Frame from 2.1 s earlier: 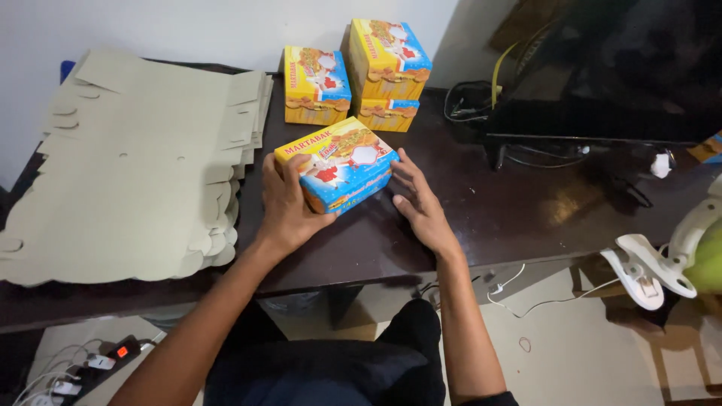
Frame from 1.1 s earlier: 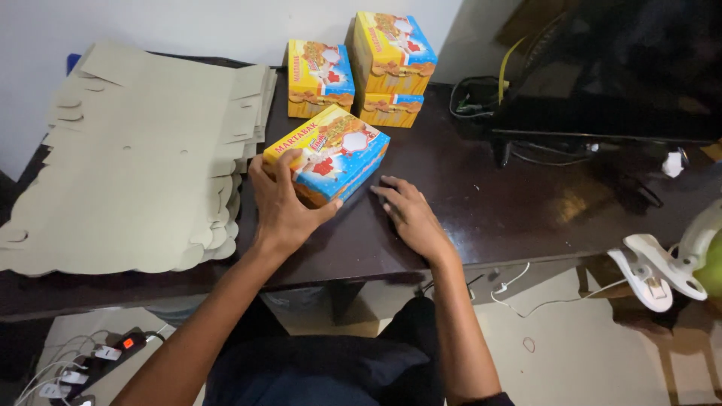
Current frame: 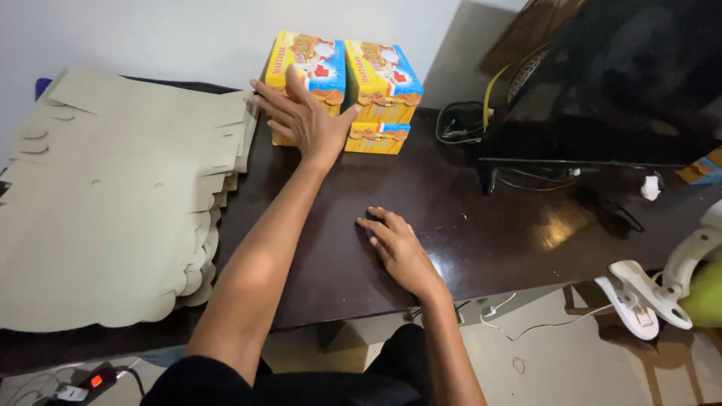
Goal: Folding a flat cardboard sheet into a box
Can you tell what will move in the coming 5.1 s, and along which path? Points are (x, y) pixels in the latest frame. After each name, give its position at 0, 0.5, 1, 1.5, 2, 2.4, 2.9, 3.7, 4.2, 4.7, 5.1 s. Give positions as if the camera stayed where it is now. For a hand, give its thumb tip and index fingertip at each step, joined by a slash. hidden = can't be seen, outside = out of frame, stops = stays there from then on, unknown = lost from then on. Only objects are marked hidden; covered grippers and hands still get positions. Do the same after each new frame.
yellow and blue martabak box: (282, 133) (282, 133) (282, 133) (282, 133) (282, 133) (311, 114) (313, 120) stops
left hand: (357, 106)/(289, 66) (349, 128)/(286, 76) (337, 194)/(280, 144) (334, 203)/(328, 151) (326, 118)/(264, 69) (314, 126)/(270, 65) (316, 125)/(256, 67) (331, 167)/(305, 105) (226, 228)/(184, 200) (207, 231)/(180, 232) (171, 279)/(158, 256)
right hand: (374, 239)/(359, 222) (373, 239)/(358, 223) (400, 157)/(407, 126) (379, 122)/(411, 77) (384, 147)/(422, 105) (382, 140)/(399, 112) (379, 138)/(407, 104) (380, 150)/(418, 104) (398, 152)/(426, 122) (399, 153)/(421, 128) (400, 152)/(419, 127)

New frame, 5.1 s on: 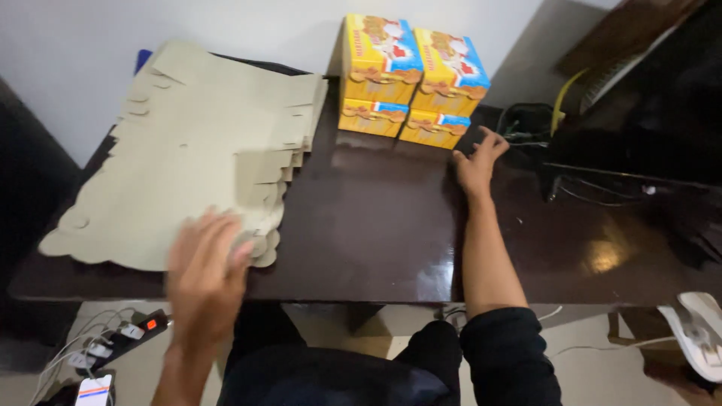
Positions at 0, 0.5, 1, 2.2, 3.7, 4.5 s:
flat die-cut cardboard sheet: (190, 156) (190, 156) (208, 150) (210, 155) (207, 156) (213, 170)
left hand: (247, 245)/(238, 224) (199, 250)/(215, 239) (202, 232)/(211, 235) (205, 241)/(216, 235) (260, 214)/(253, 223) (257, 221)/(251, 235)
right hand: (457, 151)/(480, 128) (449, 152)/(473, 122) (440, 149)/(472, 124) (437, 149)/(478, 128) (439, 180)/(459, 148) (402, 195)/(398, 173)

